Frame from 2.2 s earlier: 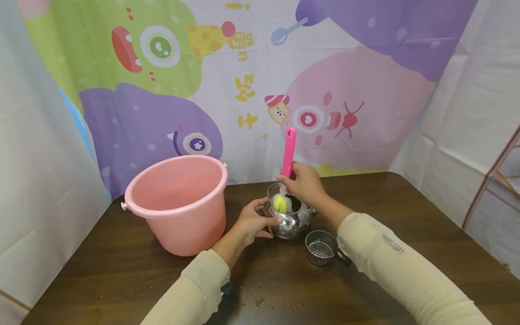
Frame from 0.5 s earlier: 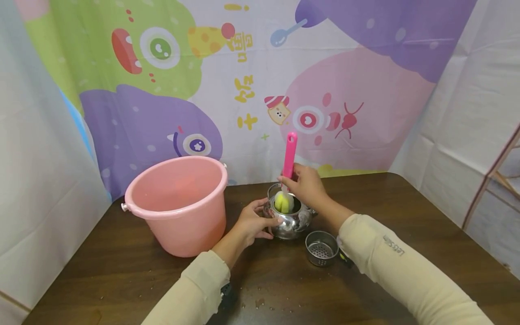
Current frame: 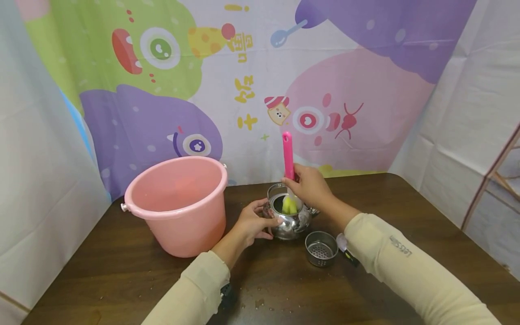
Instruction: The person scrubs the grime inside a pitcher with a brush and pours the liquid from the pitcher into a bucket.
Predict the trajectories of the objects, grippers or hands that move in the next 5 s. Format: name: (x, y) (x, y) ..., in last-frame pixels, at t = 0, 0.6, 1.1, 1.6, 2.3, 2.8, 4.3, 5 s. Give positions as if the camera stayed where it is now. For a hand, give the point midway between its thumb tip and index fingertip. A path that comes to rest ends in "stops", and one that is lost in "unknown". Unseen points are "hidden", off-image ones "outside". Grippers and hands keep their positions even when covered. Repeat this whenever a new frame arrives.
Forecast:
pink-handled yellow sponge brush: (290, 180) (287, 180) (288, 181) (295, 177) (301, 169) (307, 159) (381, 184) (388, 207)
right hand: (282, 179) (279, 178) (280, 180) (286, 176) (292, 167) (297, 158) (379, 176) (383, 200)

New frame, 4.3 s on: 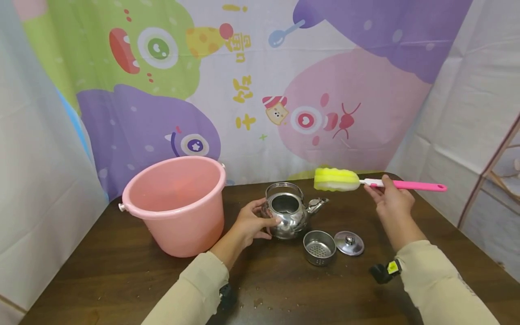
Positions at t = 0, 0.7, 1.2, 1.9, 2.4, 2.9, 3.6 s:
pink-handled yellow sponge brush: (379, 183) (386, 206) (383, 214) stops
stainless steel teapot-style pitcher: (287, 217) (287, 217) (287, 217) (286, 217) (287, 216) (287, 215) (286, 205)
left hand: (271, 207) (271, 207) (271, 207) (269, 202) (267, 198) (268, 198) (266, 188)
right hand: (376, 175) (381, 200) (374, 208) (326, 201) (304, 197) (305, 196) (302, 187)

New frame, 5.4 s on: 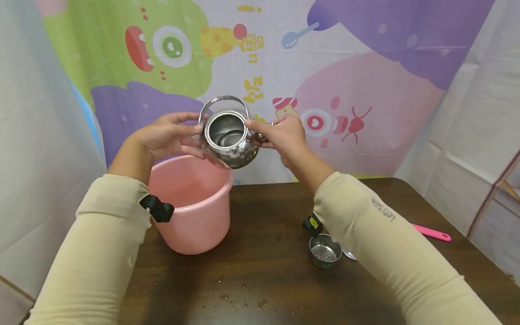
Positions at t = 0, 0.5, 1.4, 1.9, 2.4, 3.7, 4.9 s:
stainless steel teapot-style pitcher: (231, 139) (220, 134) (208, 135) (207, 133) stops
left hand: (208, 126) (196, 127) (183, 139) stops
right hand: (257, 125) (245, 126) (227, 132) (226, 132) (225, 131) (223, 133) (221, 134)

